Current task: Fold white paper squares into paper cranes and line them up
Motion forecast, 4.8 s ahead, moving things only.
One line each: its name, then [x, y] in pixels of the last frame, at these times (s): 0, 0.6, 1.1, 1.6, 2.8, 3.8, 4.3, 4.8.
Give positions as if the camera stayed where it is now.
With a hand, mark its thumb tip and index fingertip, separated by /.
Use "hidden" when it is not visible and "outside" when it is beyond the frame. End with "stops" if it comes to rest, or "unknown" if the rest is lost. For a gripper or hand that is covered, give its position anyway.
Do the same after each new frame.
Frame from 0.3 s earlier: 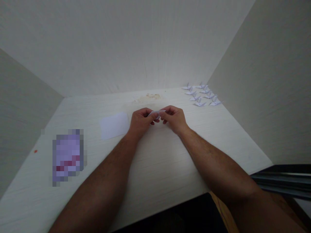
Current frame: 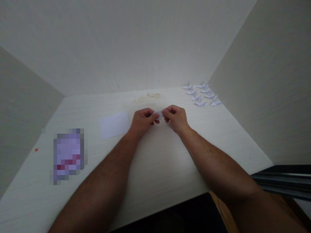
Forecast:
right hand: [162, 111]/[164, 113] [162, 110]/[165, 113] [161, 112]/[163, 113] [158, 115]/[164, 118] [161, 113]/[161, 112] [160, 114]/[160, 115] [159, 115]/[159, 118] [160, 116]/[158, 118]

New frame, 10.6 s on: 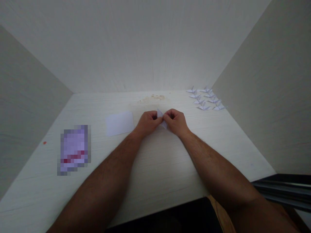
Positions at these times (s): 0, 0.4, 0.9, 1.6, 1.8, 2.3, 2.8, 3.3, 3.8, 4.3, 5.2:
left hand: [163, 118]/[161, 122] [163, 119]/[159, 123] [161, 117]/[159, 120] [162, 116]/[158, 120] [161, 116]/[158, 119] [161, 114]/[157, 119] [160, 115]/[158, 118] [161, 116]/[159, 117] [160, 113]/[158, 115] [161, 116]/[164, 112] [162, 115]/[160, 116]
right hand: [163, 116]/[165, 118] [164, 115]/[165, 119] [163, 116]/[165, 118] [162, 117]/[165, 121] [161, 117]/[164, 121] [162, 115]/[163, 118] [162, 117]/[164, 120] [161, 118]/[164, 122] [162, 115]/[164, 118] [164, 111]/[162, 113] [163, 115]/[163, 116]

